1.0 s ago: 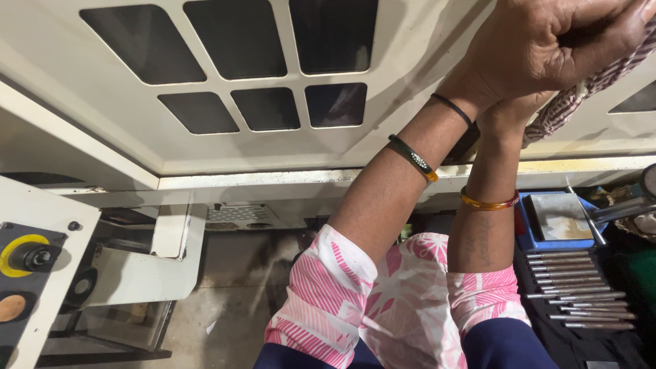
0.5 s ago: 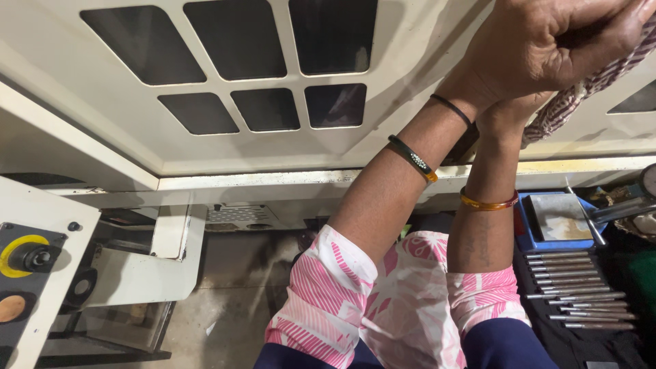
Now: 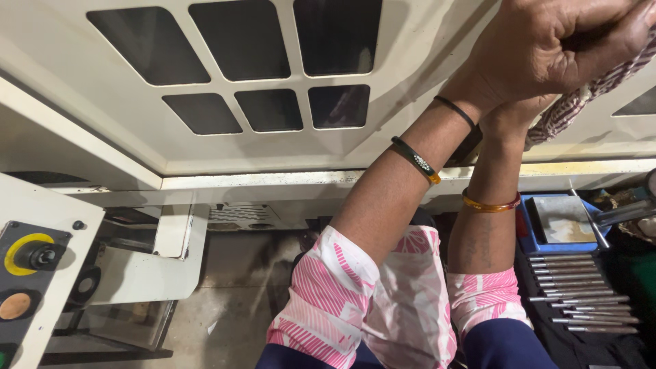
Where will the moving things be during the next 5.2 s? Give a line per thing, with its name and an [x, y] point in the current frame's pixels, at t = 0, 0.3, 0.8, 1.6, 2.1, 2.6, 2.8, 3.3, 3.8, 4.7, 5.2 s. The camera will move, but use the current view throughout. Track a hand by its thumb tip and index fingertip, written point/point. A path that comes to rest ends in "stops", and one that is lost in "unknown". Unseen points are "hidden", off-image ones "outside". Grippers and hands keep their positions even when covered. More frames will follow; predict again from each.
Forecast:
left hand: [649, 33]/[636, 23] [652, 34]/[624, 39] [646, 38]/[620, 42] [650, 35]/[628, 35] outside/[643, 25] [653, 22]/[633, 30] [651, 24]/[628, 35] outside/[621, 39] [654, 29]/[619, 44] [653, 27]/[632, 37] [648, 31]/[642, 16]

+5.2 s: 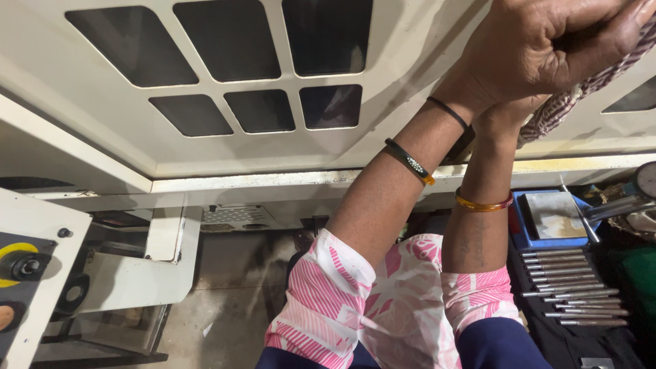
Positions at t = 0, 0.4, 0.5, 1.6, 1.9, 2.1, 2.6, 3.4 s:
left hand: [646, 24]/[639, 10] [646, 25]/[636, 14] [647, 25]/[638, 13] [632, 44]/[613, 46] [630, 40]/[613, 45] [633, 34]/[613, 47] [640, 29]/[622, 41] [648, 26]/[641, 14]

